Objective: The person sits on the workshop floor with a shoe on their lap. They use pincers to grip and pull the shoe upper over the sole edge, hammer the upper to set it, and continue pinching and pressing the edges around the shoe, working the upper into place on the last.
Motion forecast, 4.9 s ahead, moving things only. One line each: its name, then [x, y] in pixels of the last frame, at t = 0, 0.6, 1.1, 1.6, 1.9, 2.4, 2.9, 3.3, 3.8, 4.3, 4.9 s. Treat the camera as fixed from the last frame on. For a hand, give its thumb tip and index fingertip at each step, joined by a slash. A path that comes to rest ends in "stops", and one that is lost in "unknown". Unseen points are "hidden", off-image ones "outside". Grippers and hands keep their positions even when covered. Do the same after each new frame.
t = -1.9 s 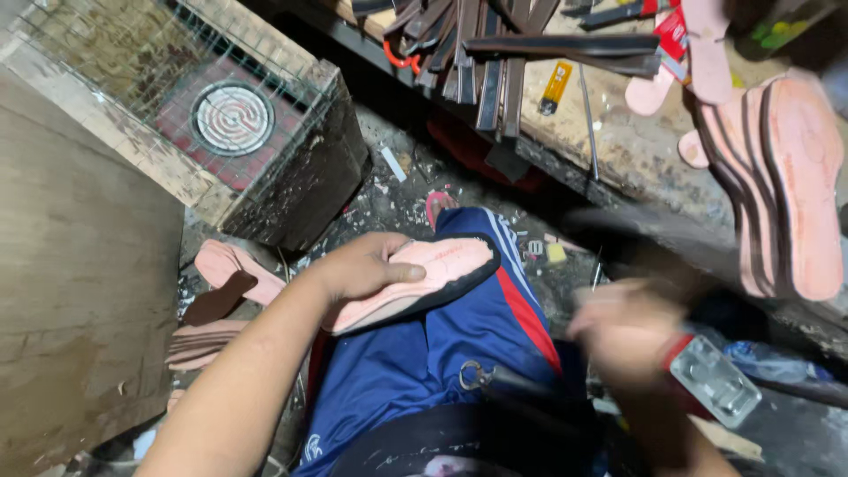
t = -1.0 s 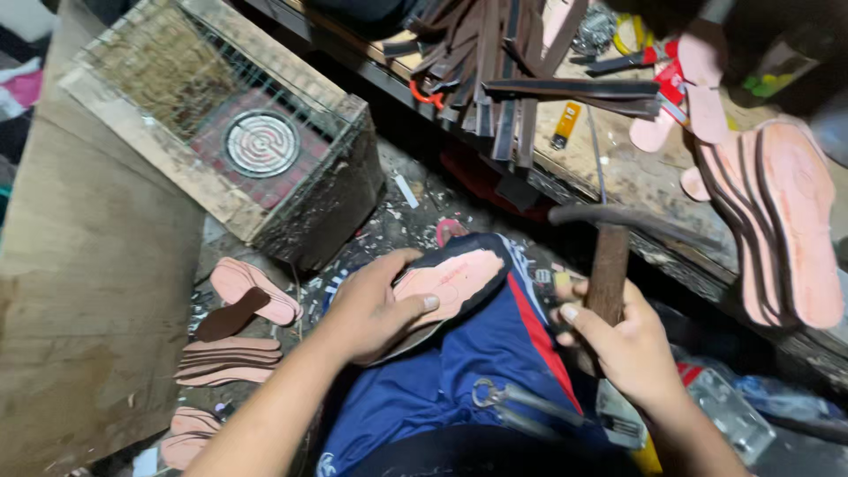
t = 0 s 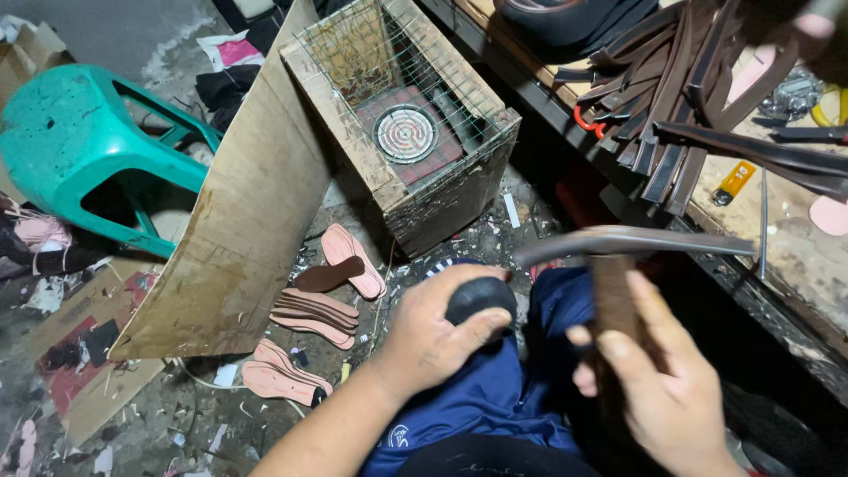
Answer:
black shoe on a last: [480, 302] [530, 302] [516, 284] [484, 274] [537, 335] [553, 326] [524, 262] [539, 309] [530, 353] [529, 374] [519, 337]
wooden-handled cobbler's hammer: [615, 294] [732, 346] [815, 291] [836, 277] [847, 300] stops
left hand: [505, 318]/[501, 281] [557, 329]/[552, 278] [548, 309]/[531, 260] [493, 234]/[493, 210] [489, 241]/[528, 231] [517, 310]/[551, 292] [499, 264]/[516, 235] [520, 320]/[529, 278] [511, 364]/[538, 329] [507, 396]/[524, 365] [497, 358]/[494, 332]
right hand: [607, 342]/[622, 277] [686, 388]/[721, 330] [767, 341]/[797, 296] [799, 309]/[830, 281] [603, 355]/[578, 333] [617, 323]/[652, 264] [555, 334]/[548, 299] [584, 316]/[594, 268] [602, 329]/[580, 271] [575, 356]/[561, 315] [559, 353]/[564, 322]

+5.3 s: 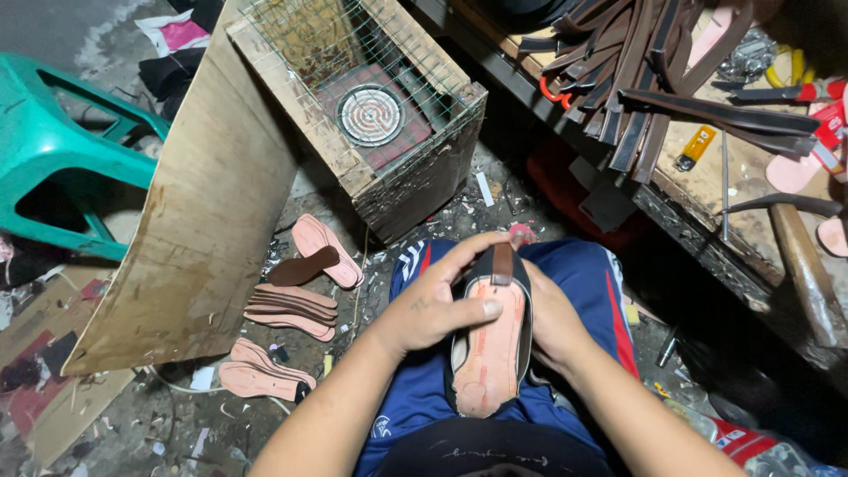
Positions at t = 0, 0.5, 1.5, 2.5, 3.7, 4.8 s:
black shoe on a last: [492, 331] [496, 324] [520, 338] [459, 262] [488, 306] [535, 296]
grey-handled metal pincers: hidden [609, 399] [609, 318] [523, 336] [562, 391] [608, 364]
left hand: [495, 310]/[505, 238] [512, 304]/[500, 231] [549, 350]/[554, 254] [471, 298]/[460, 211] [477, 351]/[526, 265] [528, 336]/[561, 269]
right hand: [512, 275]/[493, 265] [610, 421]/[602, 380] [579, 310]/[605, 283] [527, 359]/[489, 322] [582, 417]/[530, 400] [579, 388]/[591, 380]

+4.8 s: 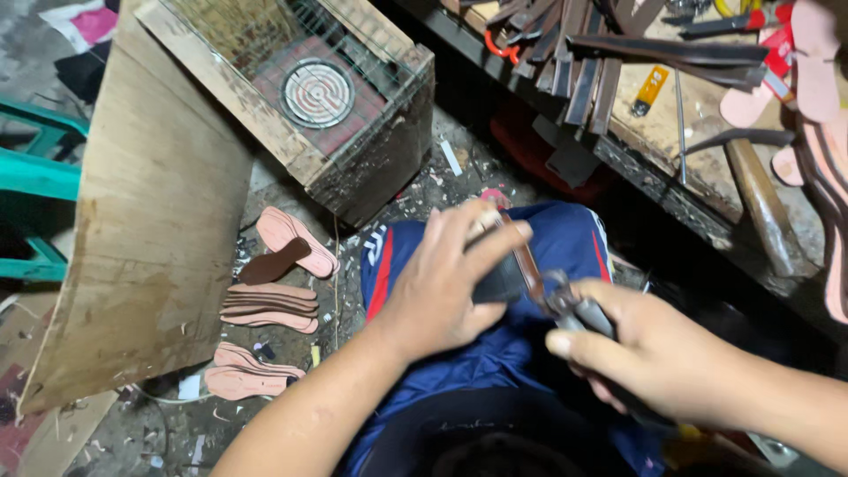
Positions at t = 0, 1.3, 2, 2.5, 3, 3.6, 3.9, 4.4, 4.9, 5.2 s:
black shoe on a last: [501, 265] [478, 191] [475, 191] [425, 232] [443, 237] [428, 263] [422, 266] [411, 302] [453, 319] [463, 283]
grey-handled metal pincers: [580, 321] [530, 229] [520, 226] [492, 271] [512, 302] [487, 323] [489, 329] [522, 344] hidden hidden
left hand: [499, 305]/[522, 235] [491, 224]/[483, 144] [485, 219]/[472, 138] [436, 227]/[419, 154] [457, 270]/[443, 188] [452, 296]/[388, 205] [441, 293]/[394, 213] [434, 328]/[374, 232] [436, 361]/[460, 247] [436, 265]/[444, 240]
right hand: [554, 348]/[565, 339] [525, 258]/[521, 252] [506, 239]/[518, 204] [497, 298]/[474, 279] [493, 312]/[478, 296] [482, 346]/[464, 290] [489, 353]/[478, 306] [544, 369]/[517, 315] [518, 308]/[501, 266] [489, 293]/[502, 276]

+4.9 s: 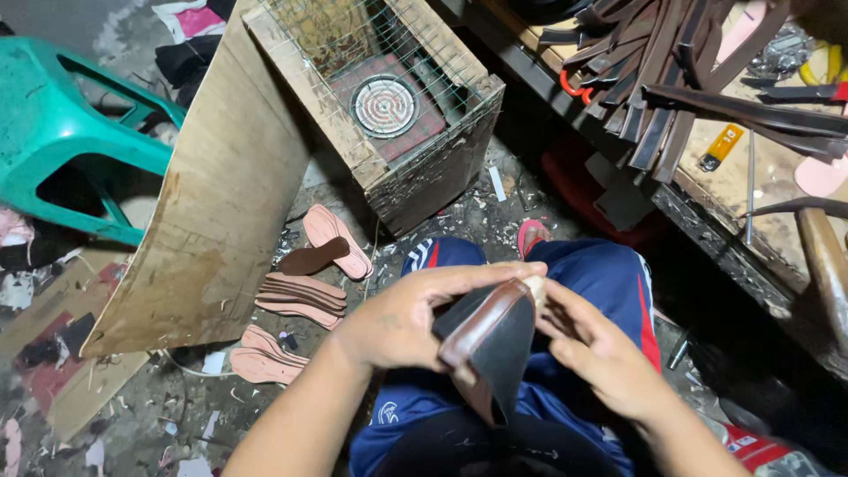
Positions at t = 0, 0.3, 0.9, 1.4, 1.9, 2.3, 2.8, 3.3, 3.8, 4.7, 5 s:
black shoe on a last: [490, 342] [500, 308] [514, 339] [504, 338] [491, 313] [498, 293] [501, 279] [511, 285] [518, 285] stops
grey-handled metal pincers: hidden hidden hidden [606, 425] [606, 425] [606, 425] [606, 425] [606, 425] [609, 411] [508, 341] [500, 334]
left hand: [474, 379]/[513, 271] [478, 285]/[488, 263] [513, 343]/[521, 306] [502, 344]/[506, 311] [491, 295]/[490, 265] [456, 306]/[455, 306] [479, 294]/[483, 262] [480, 298]/[478, 267] [464, 304]/[471, 273] [471, 323]/[482, 294] [470, 320]/[470, 278]
right hand: [555, 343]/[541, 298] [524, 323]/[540, 309] [559, 318]/[545, 274] [543, 299]/[519, 268] [536, 285]/[529, 233] [570, 347]/[548, 273] [548, 292]/[545, 272] [577, 280]/[583, 269] [589, 423]/[617, 385] [507, 361]/[526, 355] [506, 352]/[516, 334]

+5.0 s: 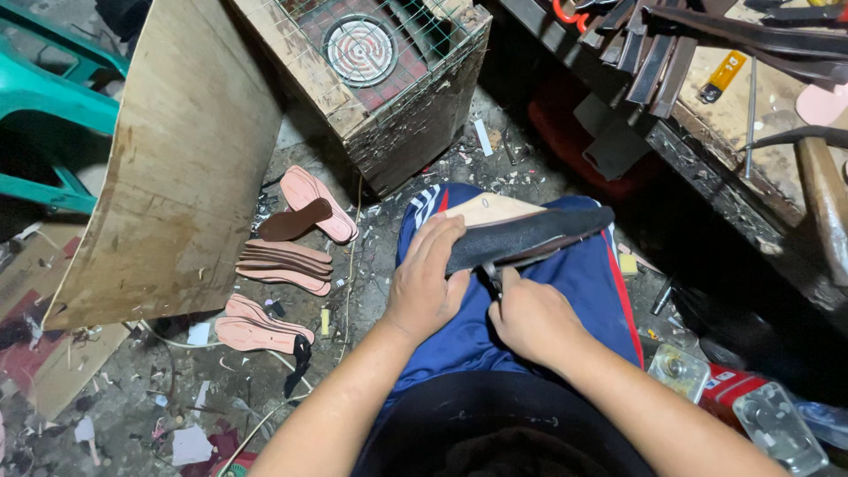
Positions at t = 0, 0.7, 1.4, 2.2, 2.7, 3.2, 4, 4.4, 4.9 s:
black shoe on a last: [514, 231] [521, 226] [528, 221] [536, 224] [536, 223] [543, 217] [558, 230] [553, 223] [540, 234]
grey-handled metal pincers: [494, 282] [538, 259] [531, 256] [558, 276] [561, 255] [547, 256] [596, 270] [596, 258] [614, 309]
left hand: [462, 272]/[461, 228] [488, 256]/[498, 215] [485, 240]/[489, 203] [514, 247]/[530, 202] [509, 248]/[518, 200] [526, 232]/[529, 189] [534, 251]/[551, 206] [529, 235]/[541, 188] [540, 272]/[556, 219]
right hand: [499, 303]/[509, 285] [551, 288]/[563, 273] [532, 266]/[544, 254] [541, 284]/[527, 268] [551, 269]/[574, 250] [545, 291]/[566, 270] [577, 293]/[580, 272] [577, 287]/[573, 268] [581, 310]/[576, 314]

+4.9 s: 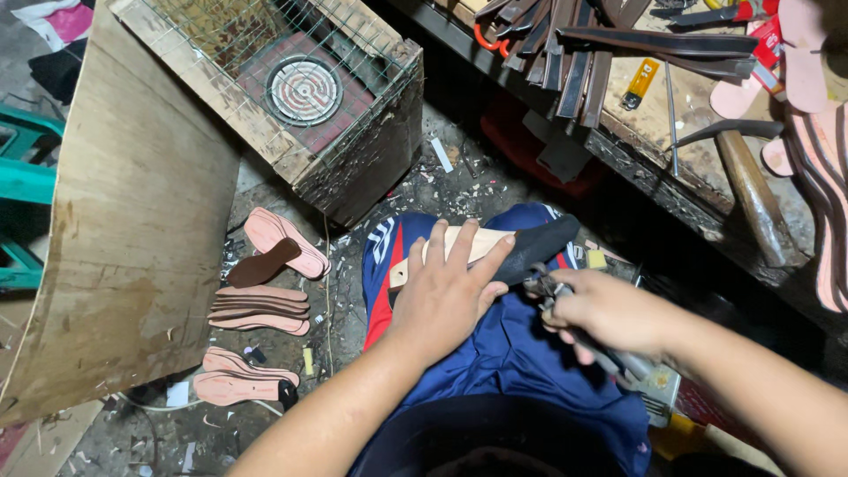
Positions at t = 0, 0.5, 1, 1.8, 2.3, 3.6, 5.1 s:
black shoe on a last: [497, 252] [504, 235] [496, 242] [513, 233] [502, 251] [508, 246] [504, 242]
grey-handled metal pincers: [572, 318] [544, 291] [531, 267] [536, 287] [565, 316] [545, 277] [538, 268]
left hand: [502, 289]/[508, 236] [486, 258]/[488, 208] [496, 276]/[496, 220] [504, 243]/[508, 205] [512, 293]/[519, 235] [503, 288]/[526, 223] [503, 262]/[505, 215]
right hand: [549, 318]/[546, 322] [519, 288]/[509, 289] [529, 294]/[550, 283] [525, 305]/[506, 288] [563, 310]/[534, 295] [531, 294]/[540, 272] [547, 290]/[553, 270]

